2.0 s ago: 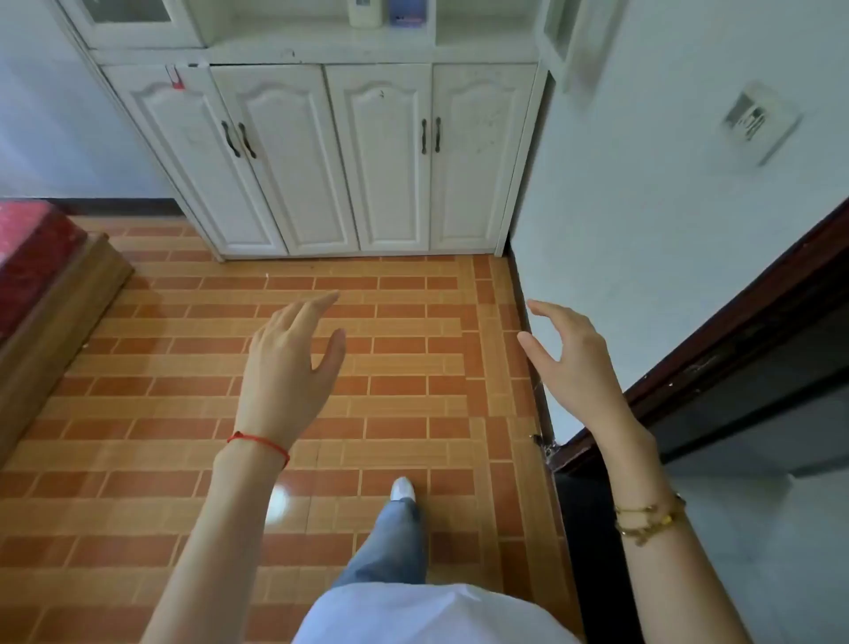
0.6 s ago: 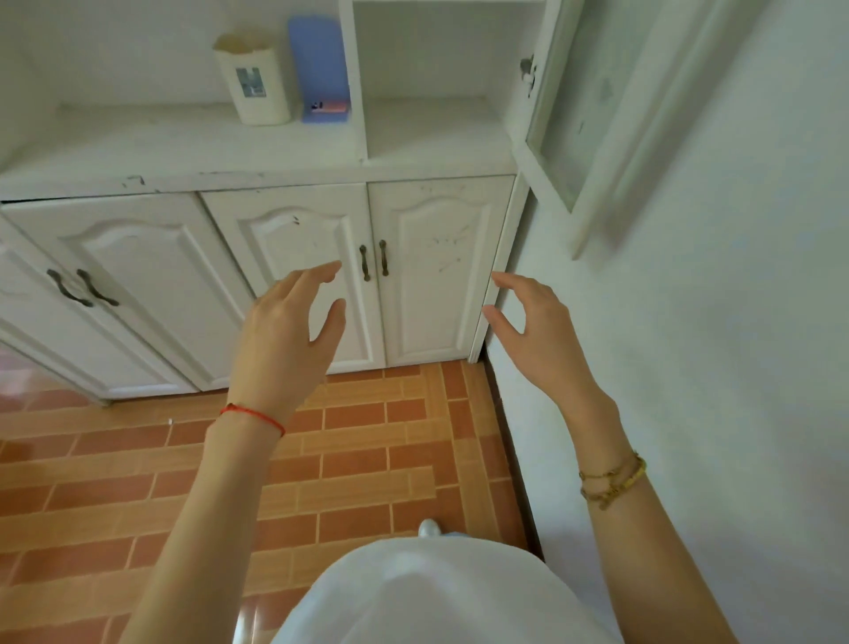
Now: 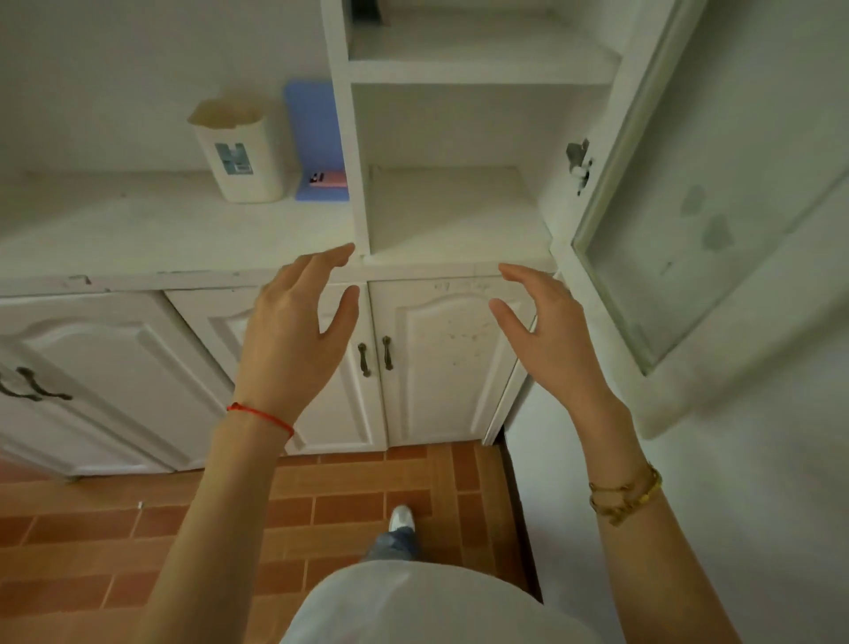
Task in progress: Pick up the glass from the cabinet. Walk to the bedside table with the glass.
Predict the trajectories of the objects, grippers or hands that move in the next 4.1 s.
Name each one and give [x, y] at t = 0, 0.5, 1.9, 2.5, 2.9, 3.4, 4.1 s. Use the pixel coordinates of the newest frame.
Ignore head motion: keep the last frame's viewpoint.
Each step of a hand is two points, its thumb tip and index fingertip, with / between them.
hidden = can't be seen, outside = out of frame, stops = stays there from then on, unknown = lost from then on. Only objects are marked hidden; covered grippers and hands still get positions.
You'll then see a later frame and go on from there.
left hand: [353, 289]/[348, 248] [385, 4]/outside outside outside outside outside [132, 52]/[103, 1]
right hand: [494, 300]/[499, 265] [489, 39]/[498, 0] outside outside outside outside outside

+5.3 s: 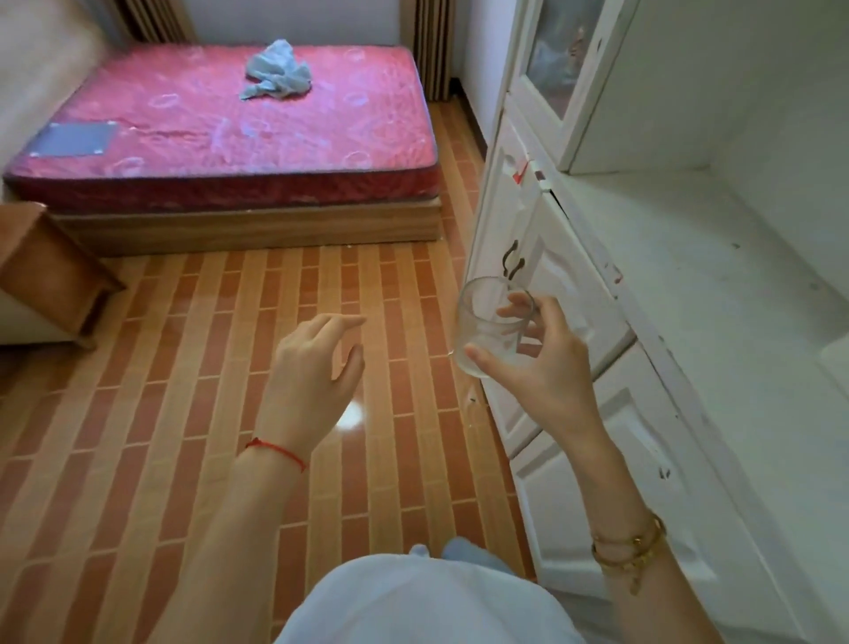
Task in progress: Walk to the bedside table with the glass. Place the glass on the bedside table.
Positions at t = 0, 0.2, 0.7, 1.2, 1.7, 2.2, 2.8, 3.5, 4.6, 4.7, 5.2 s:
clear drinking glass: [490, 327] [451, 306] [404, 223] [336, 181] [251, 114] [178, 71] [66, 48] outside outside outside outside
left hand: [357, 349]/[362, 322] [328, 337]/[331, 311] [302, 272]/[295, 254] [261, 229]/[254, 216] [172, 152]/[165, 141] [109, 105]/[101, 98] [4, 88]/outside outside outside outside outside
right hand: [467, 348]/[504, 301] [431, 328]/[458, 279] [396, 240]/[405, 198] [329, 193]/[333, 161] [243, 123]/[249, 96] [172, 78]/[175, 55] [63, 53]/[56, 32] outside outside outside outside

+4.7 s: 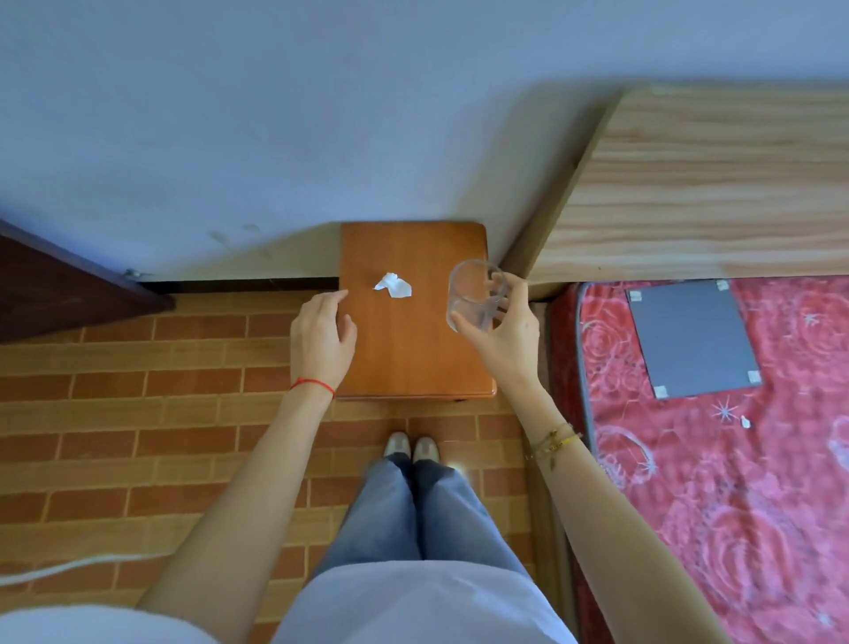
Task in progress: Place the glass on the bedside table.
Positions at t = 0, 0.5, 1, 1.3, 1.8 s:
clear drinking glass: [475, 296] [447, 271] [443, 286] [442, 290] [443, 294]
left hand: [343, 317]/[344, 296] [369, 310]/[367, 294] [377, 331]/[370, 313] stops
right hand: [453, 311]/[494, 277] [430, 282]/[460, 259] [429, 296]/[454, 275] [428, 301]/[453, 280] [429, 305]/[455, 284]

